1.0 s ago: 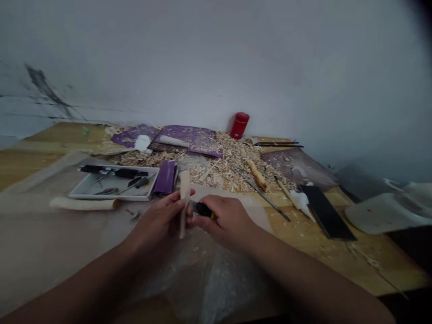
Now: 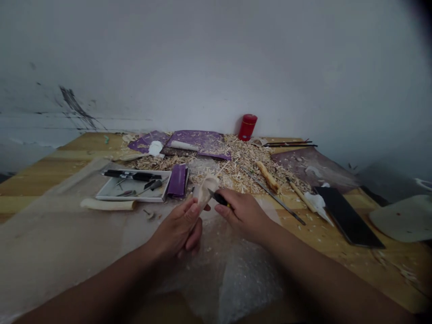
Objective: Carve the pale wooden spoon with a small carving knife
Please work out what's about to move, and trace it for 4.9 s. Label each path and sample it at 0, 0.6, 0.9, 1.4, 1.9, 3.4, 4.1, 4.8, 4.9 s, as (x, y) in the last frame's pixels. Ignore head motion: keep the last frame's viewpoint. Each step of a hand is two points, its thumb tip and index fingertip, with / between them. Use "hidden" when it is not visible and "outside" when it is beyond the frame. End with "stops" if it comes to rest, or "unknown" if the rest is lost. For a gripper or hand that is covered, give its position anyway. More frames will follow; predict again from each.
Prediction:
pale wooden spoon: (202, 200) (195, 202) (194, 203) (196, 201) (198, 201) (199, 193) (200, 199) (197, 204) (198, 204)
yellow and black utility knife: (227, 203) (214, 212) (216, 203) (213, 212) (220, 200) (231, 206) (221, 210) (214, 215) (215, 206)
left hand: (200, 203)/(208, 215) (191, 203)/(196, 227) (190, 205)/(193, 231) (190, 204)/(197, 229) (193, 206)/(195, 230) (191, 196)/(194, 213) (207, 218)/(208, 215) (209, 226)/(210, 218) (210, 234)/(209, 228)
right hand: (216, 207)/(214, 200) (205, 220)/(211, 213) (210, 209)/(214, 205) (204, 220)/(210, 216) (209, 209)/(215, 203) (218, 206)/(218, 199) (214, 218)/(217, 213) (205, 224)/(214, 217) (214, 209)/(221, 206)

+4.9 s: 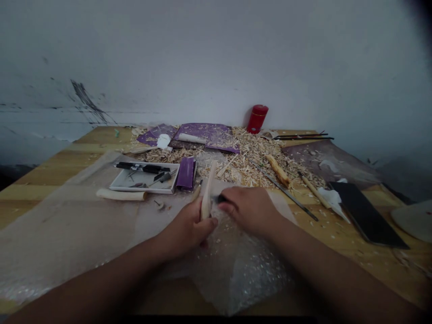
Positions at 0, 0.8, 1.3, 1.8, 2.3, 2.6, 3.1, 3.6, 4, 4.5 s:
pale wooden spoon: (207, 196) (210, 193) (219, 203) (210, 194) (218, 200) (213, 193) (222, 206) (216, 193) (211, 200) (214, 200)
yellow and black utility knife: (224, 199) (222, 209) (250, 172) (224, 208) (252, 172) (225, 206) (249, 167) (227, 205) (223, 209) (229, 190)
left hand: (219, 225)/(219, 219) (212, 232)/(213, 224) (215, 239)/(219, 233) (216, 225)/(213, 229) (221, 229)/(220, 236) (220, 212)/(215, 228) (226, 228)/(225, 240) (225, 218)/(222, 214) (221, 231)/(219, 221) (223, 231)/(217, 227)
right hand: (223, 201)/(230, 198) (217, 215)/(225, 212) (247, 175)/(249, 180) (217, 215)/(225, 213) (248, 173)/(249, 178) (219, 213)/(227, 212) (247, 170)/(253, 173) (220, 210)/(227, 209) (218, 213)/(225, 210) (222, 195)/(229, 191)

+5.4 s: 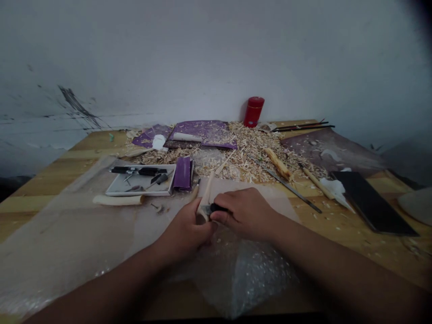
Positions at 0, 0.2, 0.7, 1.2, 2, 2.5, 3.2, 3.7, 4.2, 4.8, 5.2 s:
pale wooden spoon: (205, 198) (206, 199) (205, 201) (205, 199) (207, 200) (204, 206) (206, 202) (206, 208) (203, 208) (210, 196) (206, 200)
yellow and black utility knife: (219, 209) (219, 208) (218, 201) (218, 207) (232, 180) (221, 192) (221, 197) (228, 177) (220, 200) (242, 172) (224, 194)
left hand: (215, 224)/(217, 213) (214, 227)/(216, 218) (212, 230)/(213, 221) (212, 234)/(212, 223) (214, 238)/(207, 232) (212, 242)/(205, 234) (210, 226)/(210, 222) (206, 238)/(206, 238) (204, 223)/(206, 233) (208, 203)/(212, 216) (219, 214)/(215, 213)
right hand: (212, 216)/(220, 211) (213, 214)/(221, 210) (214, 207)/(223, 204) (211, 215)/(220, 212) (229, 186)/(234, 188) (213, 205)/(221, 202) (214, 205)/(222, 203) (230, 176)/(234, 178) (212, 207)/(220, 203) (236, 177)/(240, 182) (220, 200)/(226, 197)

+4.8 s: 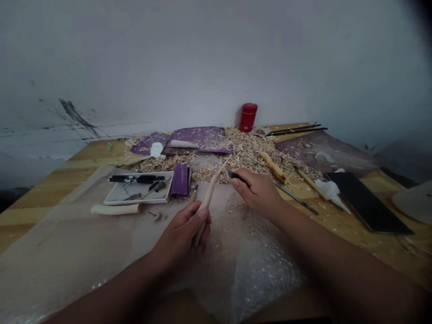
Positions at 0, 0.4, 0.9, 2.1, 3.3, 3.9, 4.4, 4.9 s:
pale wooden spoon: (206, 202) (202, 206) hidden (205, 211) (201, 194) (219, 216) (215, 226) (208, 232)
yellow and black utility knife: (237, 176) (220, 199) (252, 165) (236, 181) (234, 224) stops
left hand: (204, 209)/(209, 221) (215, 219)/(211, 219) unknown
right hand: (231, 182)/(235, 187) (216, 206)/(223, 202) (243, 169)/(250, 173) (230, 185)/(236, 187) (232, 185)/(222, 165) (242, 213)/(235, 210) (230, 245)/(228, 238) (213, 258)/(211, 245)

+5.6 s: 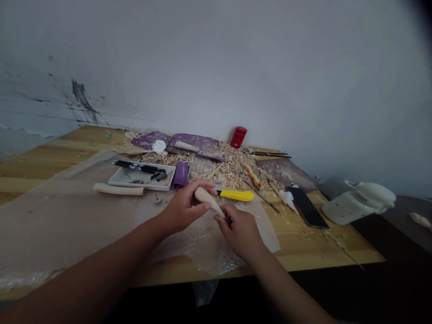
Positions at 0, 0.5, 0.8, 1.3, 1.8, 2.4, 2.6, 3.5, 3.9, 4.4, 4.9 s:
pale wooden spoon: (213, 203) (218, 217) (218, 211) (221, 205) (222, 195) (222, 197) (218, 195) (219, 197) (220, 203) (219, 203) (215, 205)
left hand: (210, 205)/(214, 190) (218, 228)/(228, 214) (216, 218)/(224, 209) (215, 208)/(217, 201) (207, 193)/(210, 200) (215, 203)/(215, 207) (214, 201)/(214, 206) (215, 202)/(213, 203) (222, 215)/(210, 217) (222, 212)/(209, 223) (225, 215)/(205, 226)
right hand: (219, 218)/(218, 215) (225, 212)/(215, 200) (227, 213)/(217, 206) (225, 211)/(225, 212) (229, 194)/(229, 199) (222, 185)/(223, 201) (217, 182)/(219, 198) (218, 185)/(213, 179) (208, 200)/(205, 173) (206, 199)/(202, 177) (201, 203)/(197, 182)

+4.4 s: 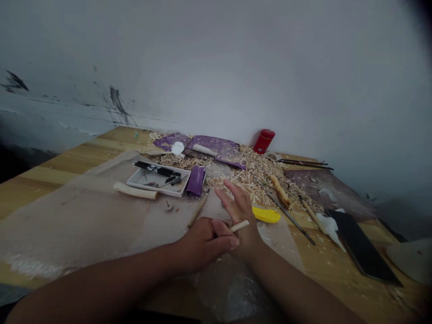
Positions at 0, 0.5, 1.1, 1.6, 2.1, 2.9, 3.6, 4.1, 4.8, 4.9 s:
pale wooden spoon: (234, 228) (229, 229) (229, 230) (227, 230) (228, 231) (227, 227) (219, 224) (193, 205) (212, 206) (212, 204)
left hand: (238, 241)/(220, 252) (241, 246)/(215, 255) (236, 246)/(225, 255) (241, 256)/(237, 255) (237, 249)/(233, 261) (234, 240)/(227, 254) (234, 237)/(228, 245) (203, 188)/(203, 203) (210, 193)/(219, 195) (211, 196)/(217, 197)
right hand: (219, 219)/(217, 191) (212, 223)/(210, 196) (206, 230)/(197, 219) (208, 228)/(202, 216) (207, 234)/(197, 221) (208, 233)/(204, 218) (209, 232)/(201, 225) (218, 217)/(228, 227) (215, 219)/(213, 217) (217, 215)/(215, 216)

